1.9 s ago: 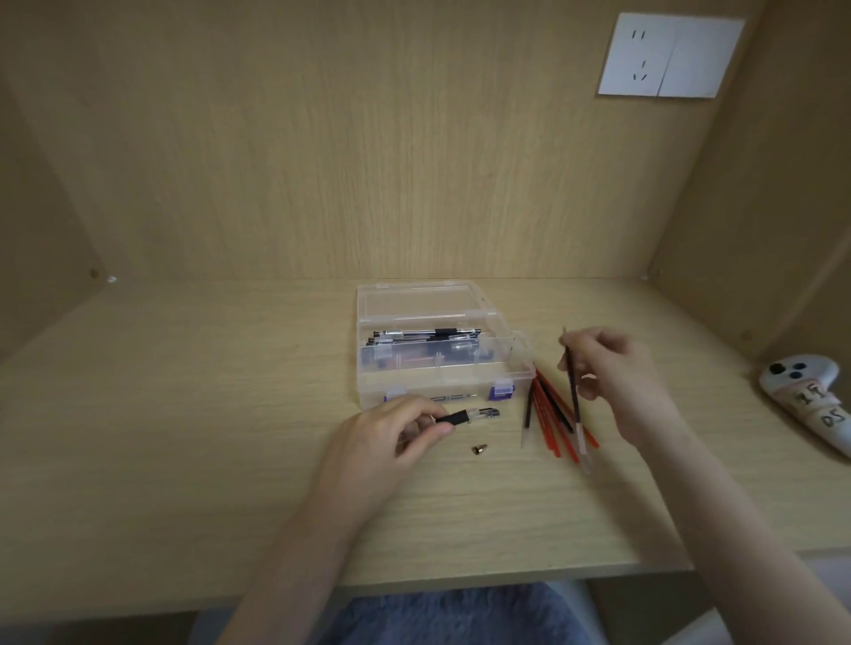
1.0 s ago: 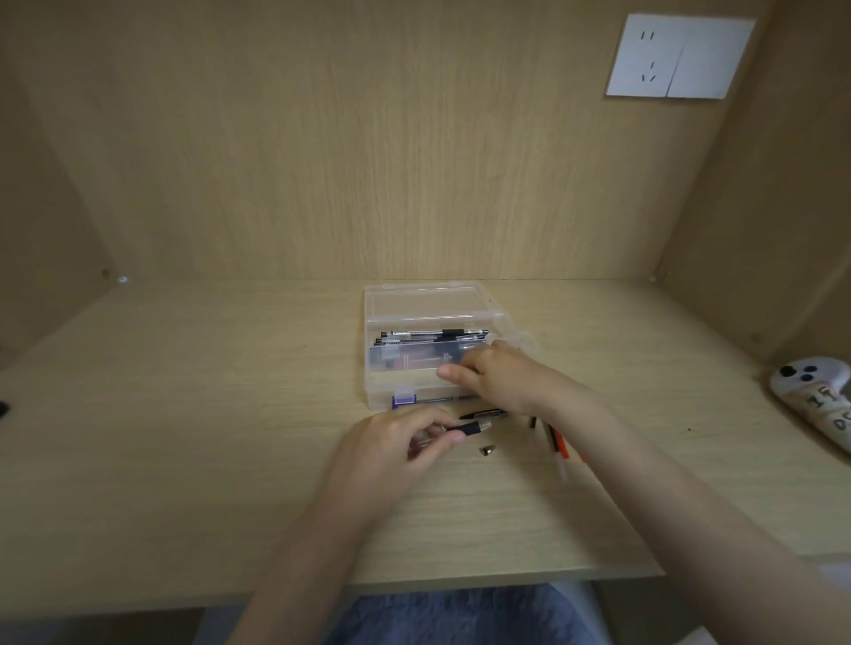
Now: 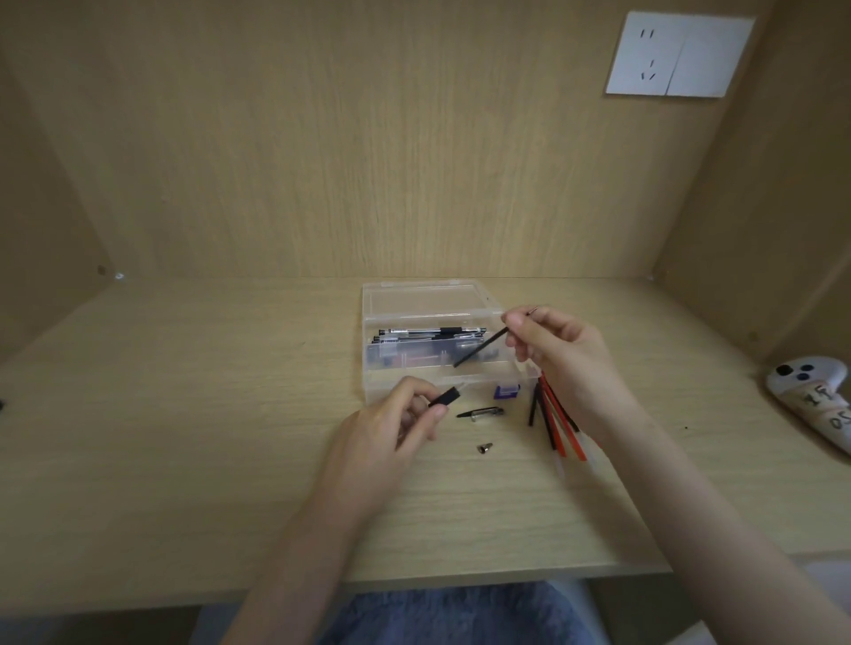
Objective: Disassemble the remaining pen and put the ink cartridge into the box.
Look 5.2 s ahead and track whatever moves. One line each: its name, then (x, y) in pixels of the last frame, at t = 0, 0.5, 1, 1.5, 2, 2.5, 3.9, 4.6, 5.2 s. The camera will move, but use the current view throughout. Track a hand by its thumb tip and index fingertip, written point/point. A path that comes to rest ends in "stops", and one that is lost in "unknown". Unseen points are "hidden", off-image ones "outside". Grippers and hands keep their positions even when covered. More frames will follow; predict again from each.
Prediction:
metal pen tip cone: (484, 447) (484, 447) (484, 447) (484, 447) (484, 447) (485, 447) (474, 418) (477, 411) (481, 410)
black ink refill: (483, 346) (526, 350) (530, 351) (529, 357) (529, 364) hidden hidden hidden hidden
left hand: (442, 414)/(443, 406) (443, 413)/(444, 405) (444, 414)/(446, 405) (446, 415)/(447, 406) (445, 417)/(448, 410) (446, 418)/(446, 408) (448, 427)/(452, 410) (460, 418)/(456, 382) (458, 426)/(450, 409)
right hand: (509, 320)/(498, 323) (572, 315)/(554, 326) (576, 319)/(558, 332) (573, 325)/(553, 338) (572, 329)/(553, 343) (485, 449)/(475, 428) (472, 418)/(470, 413) (476, 410)/(473, 409) (480, 408)/(480, 406)

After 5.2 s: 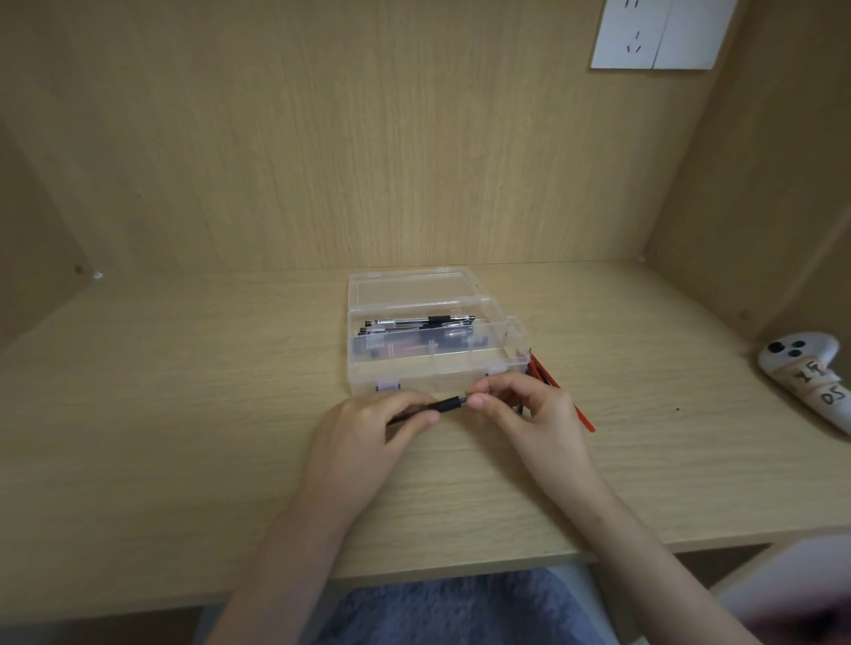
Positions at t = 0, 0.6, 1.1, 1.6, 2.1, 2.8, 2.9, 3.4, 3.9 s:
clear pen barrel with black grip: (425, 410) (426, 414) (411, 395) (411, 399) (417, 404) (427, 407) (429, 401) (420, 301) (434, 318)
clear pen cap with black clip: (470, 401) (470, 401) (470, 401) (478, 390) (485, 388) (481, 396) (483, 387) (459, 285) (457, 314)
metal pen tip cone: (467, 399) (467, 401) (457, 380) (457, 385) (464, 392) hidden hidden hidden hidden
left hand: (444, 416)/(437, 400) (453, 430)/(437, 399) (424, 403)/(424, 389) (426, 409)/(425, 396) (432, 413)/(432, 395) (445, 414)/(441, 408) (440, 409)/(438, 401) (413, 310)/(425, 296) (412, 313)/(421, 311)
right hand: (467, 398)/(466, 396) (467, 398)/(466, 398) (485, 374)/(475, 374) (474, 393)/(472, 390) (492, 377)/(491, 374) (470, 397)/(463, 389) (469, 393)/(463, 374) (570, 390)/(563, 381) (564, 395)/(551, 389)

